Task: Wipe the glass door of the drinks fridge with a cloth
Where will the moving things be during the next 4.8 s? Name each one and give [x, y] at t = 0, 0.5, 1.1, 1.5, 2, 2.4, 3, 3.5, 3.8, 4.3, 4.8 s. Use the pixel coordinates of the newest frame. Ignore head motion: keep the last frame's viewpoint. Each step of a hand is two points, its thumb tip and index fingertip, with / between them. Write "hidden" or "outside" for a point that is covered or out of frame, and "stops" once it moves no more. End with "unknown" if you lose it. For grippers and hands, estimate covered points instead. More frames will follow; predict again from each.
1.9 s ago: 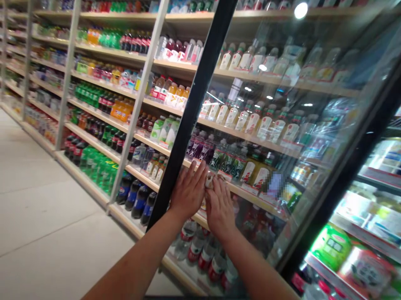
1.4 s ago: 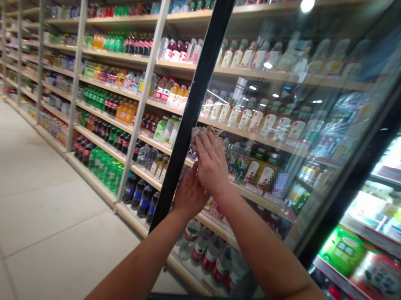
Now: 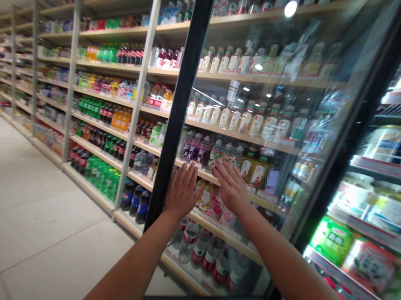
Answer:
crumpled beige cloth: [224, 163] [249, 163] [262, 172] [277, 179] [315, 176] [328, 162] [272, 149] [240, 135] [211, 133] [197, 102] [204, 102]
right hand: [223, 181]/[212, 168] [244, 184]/[240, 170] [258, 185]/[257, 171] [272, 190]/[276, 176] [303, 186]/[311, 177] [321, 161]/[320, 154] [269, 158]/[271, 142] [236, 151]/[233, 133] [211, 148]/[202, 130] [191, 125]/[182, 101] [200, 120]/[190, 99]

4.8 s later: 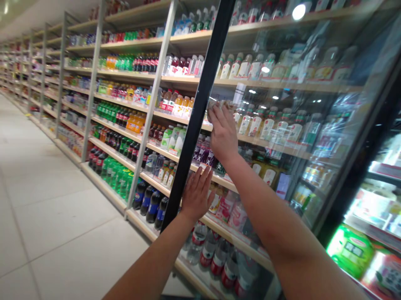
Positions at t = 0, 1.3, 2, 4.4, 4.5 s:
crumpled beige cloth: [220, 108] [252, 126] [259, 146] [335, 126] [321, 124]
left hand: [214, 188]/[213, 170] [221, 163]/[218, 143] stops
right hand: [216, 125]/[207, 106] [251, 141]/[244, 124] [257, 158]/[254, 143] [321, 133]/[323, 121] [318, 133]/[320, 120]

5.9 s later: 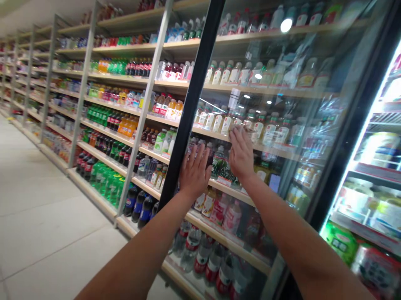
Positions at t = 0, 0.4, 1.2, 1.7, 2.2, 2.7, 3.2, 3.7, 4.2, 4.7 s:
crumpled beige cloth: [239, 131] [241, 151] [224, 153] [228, 144] [223, 129] [225, 135] [225, 116] [223, 103] [220, 96] [226, 102]
black-framed glass fridge door: [257, 155] [256, 156] [253, 154] [253, 153] [251, 154] [250, 155] [254, 157] [262, 160] [261, 162] [264, 164]
left hand: [211, 167]/[209, 149] [247, 167]/[247, 148] [224, 166]/[232, 153] [224, 156]/[230, 137] [218, 137]/[226, 122] [221, 146]/[228, 130] [219, 131]/[228, 116] [219, 117]/[225, 100] [220, 112]/[225, 94] [224, 115]/[229, 99]
right hand: [235, 148]/[229, 130] [227, 169]/[226, 153] [245, 195]/[248, 181] [246, 195]/[248, 182] [246, 195]/[248, 181] [246, 195]/[248, 181] [255, 174]/[258, 158] [266, 141]/[271, 126] [266, 145]/[269, 129] [266, 145]/[270, 129]

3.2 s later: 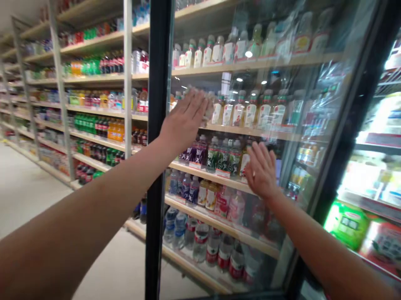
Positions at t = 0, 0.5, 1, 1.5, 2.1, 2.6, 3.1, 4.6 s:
crumpled beige cloth: [203, 102] [198, 85] [193, 76] [202, 83] [212, 88] [205, 74] [222, 85] [198, 90]
black-framed glass fridge door: [244, 146] [255, 147] [255, 149] [258, 151] [261, 148] [258, 148] [258, 149] [249, 147]
left hand: [199, 120]/[207, 101] [197, 104]/[200, 81] [197, 98]/[199, 74] [203, 101]/[206, 78] [213, 106]/[217, 85] [210, 93]/[209, 69] [224, 108]/[233, 88] [205, 111]/[207, 86]
right hand: [248, 164]/[249, 146] [257, 125]/[261, 105] [258, 128]/[260, 109] stops

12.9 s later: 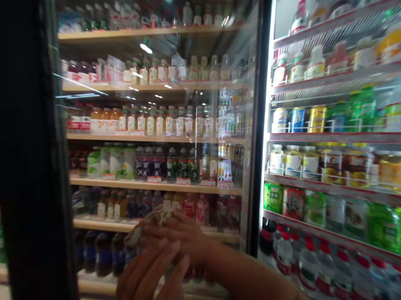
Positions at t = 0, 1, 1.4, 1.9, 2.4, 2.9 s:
crumpled beige cloth: [150, 223] [213, 170] [216, 179] [210, 188] [177, 198] [202, 205]
black-framed glass fridge door: [163, 158] [178, 159] [177, 150] [177, 153] [177, 157] [177, 159]
left hand: [177, 266]/[182, 258] [172, 159]/[166, 129] [162, 155]/[160, 127] unknown
right hand: [157, 255]/[141, 243] [206, 187]/[206, 171] [204, 203]/[203, 186] [200, 213]/[198, 196] [182, 216]/[172, 202] [202, 225]/[195, 214]

